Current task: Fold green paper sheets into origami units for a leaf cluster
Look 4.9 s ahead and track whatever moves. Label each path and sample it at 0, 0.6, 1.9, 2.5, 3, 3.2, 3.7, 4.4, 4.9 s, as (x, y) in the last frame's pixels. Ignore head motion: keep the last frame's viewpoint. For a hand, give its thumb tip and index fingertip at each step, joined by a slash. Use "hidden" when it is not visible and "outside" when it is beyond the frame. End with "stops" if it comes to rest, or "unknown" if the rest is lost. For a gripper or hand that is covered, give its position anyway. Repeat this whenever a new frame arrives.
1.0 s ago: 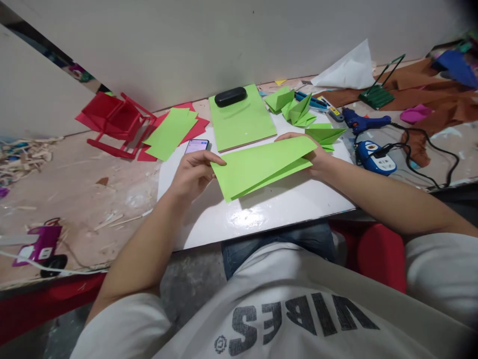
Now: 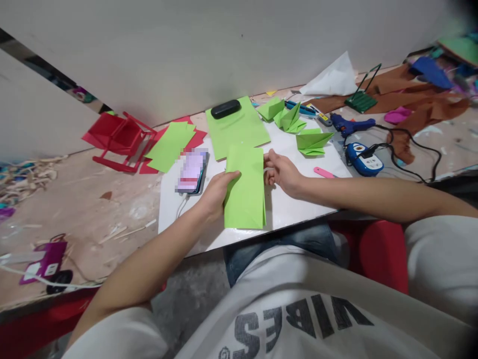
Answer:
creased green paper sheet: (245, 185) (251, 198) (261, 207) (263, 205) (263, 206) (264, 207) (267, 206) (266, 202) (267, 198)
left hand: (245, 170)/(244, 173) (247, 173)/(230, 158) (252, 180)/(244, 174) (249, 184)/(248, 178) (251, 184)/(249, 177) (245, 178)/(245, 174) (244, 172)/(239, 168) (246, 170)/(239, 182) (251, 177)/(243, 190)
right hand: (266, 142)/(260, 162) (255, 171)/(260, 187) (253, 174)/(266, 181) (255, 181)/(266, 180) (258, 176)/(267, 177) (260, 175)/(268, 176) (257, 168)/(270, 172) (258, 161)/(272, 167) (261, 156)/(274, 163)

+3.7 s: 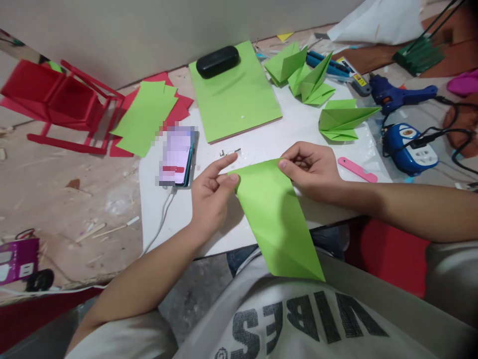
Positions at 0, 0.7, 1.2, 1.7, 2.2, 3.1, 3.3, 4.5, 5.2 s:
creased green paper sheet: (277, 217) (276, 210) (277, 205) (257, 195) (258, 199) (256, 202) (255, 199) (247, 187) (247, 187)
left hand: (246, 171)/(239, 160) (249, 167)/(239, 179) (257, 177)/(244, 189) (242, 163)/(235, 173) (247, 170)/(242, 161) (254, 175)/(246, 164) (255, 175)/(243, 162) (246, 171)/(239, 168) (238, 165)/(233, 169)
right hand: (266, 164)/(282, 168) (268, 154)/(284, 159) (272, 146)/(287, 154) (269, 176)/(278, 176) (270, 186)/(280, 178) (268, 186)/(279, 182) (263, 184)/(279, 182) (262, 187)/(278, 185) (264, 190)/(278, 187)

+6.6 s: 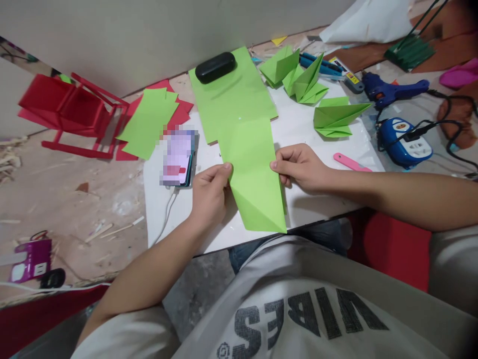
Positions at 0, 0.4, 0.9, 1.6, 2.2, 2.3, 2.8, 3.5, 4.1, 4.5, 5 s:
creased green paper sheet: (253, 177) (252, 167) (251, 158) (249, 154) (252, 149) (251, 150) (255, 144) (259, 131) (263, 123) (258, 122) (248, 150)
left hand: (234, 162)/(232, 175) (238, 164)/(233, 179) (229, 161)/(228, 175) (229, 160)/(227, 170) (235, 160)/(227, 177) (235, 160)/(227, 177) (237, 163)/(228, 174) (239, 167)/(231, 167) (236, 161)/(231, 169) (245, 166)/(234, 163) (251, 174)/(243, 165)
right hand: (259, 169)/(282, 175) (263, 162)/(283, 171) (269, 153)/(279, 164) (260, 158)/(275, 166) (263, 154)/(279, 161) (263, 153)/(280, 161) (270, 142)/(281, 153) (278, 135)/(287, 148) (280, 128)/(288, 144) (270, 143)/(283, 150) (259, 167)/(271, 169)

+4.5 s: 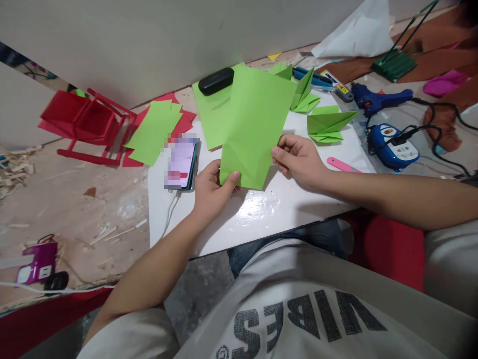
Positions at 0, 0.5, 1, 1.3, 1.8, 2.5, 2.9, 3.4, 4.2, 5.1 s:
creased green paper sheet: (254, 130) (246, 155) (236, 155) (238, 157) (241, 160) (244, 165) (247, 182) (246, 181) (245, 178) (261, 195)
left hand: (243, 169)/(233, 168) (247, 177)/(241, 169) (240, 172)/(231, 164) (245, 175)/(232, 165) (250, 179)/(237, 169) (236, 164)/(231, 176) (216, 147)/(211, 165) (192, 134)/(201, 145) (216, 145)/(216, 167) (251, 182)/(249, 197)
right hand: (264, 148)/(277, 154) (256, 170)/(267, 173) (258, 179)/(259, 179) (260, 175)/(265, 185) (257, 173)/(270, 187) (261, 172)/(275, 185) (261, 175)/(275, 187) (261, 178)/(275, 189) (256, 178)/(276, 189) (260, 149)/(275, 154)

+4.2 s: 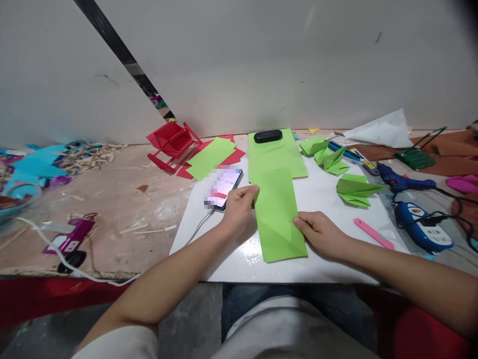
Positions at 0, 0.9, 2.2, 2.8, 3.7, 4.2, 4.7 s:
creased green paper sheet: (278, 214) (290, 235) (301, 201) (302, 195) (280, 211) (287, 212) (275, 219)
left hand: (264, 182)/(255, 198) (288, 220)/(277, 233) (276, 206)/(262, 214) (259, 188)/(254, 191) (279, 214)/(262, 185) (300, 248)/(267, 186) (272, 233)/(293, 217)
right hand: (288, 218)/(302, 234) (300, 195)/(307, 201) (321, 172)/(325, 178) (327, 168)/(330, 175) (291, 212)/(297, 220) (293, 225)/(297, 226) (290, 218)/(294, 204)

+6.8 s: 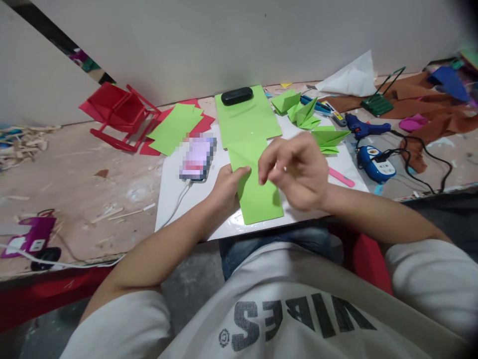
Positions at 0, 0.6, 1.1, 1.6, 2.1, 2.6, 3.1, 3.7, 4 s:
creased green paper sheet: hidden (259, 187) (255, 180) (256, 167) (257, 169) (254, 173) (251, 174) (260, 176) (258, 178)
right hand: (275, 176)/(277, 174) (262, 150)/(267, 164) (259, 151)/(267, 166) (263, 142)/(271, 157) (262, 144)/(271, 159) (260, 149)/(270, 159) (257, 158)/(267, 170) (264, 156)/(267, 153) (269, 154)/(265, 153)

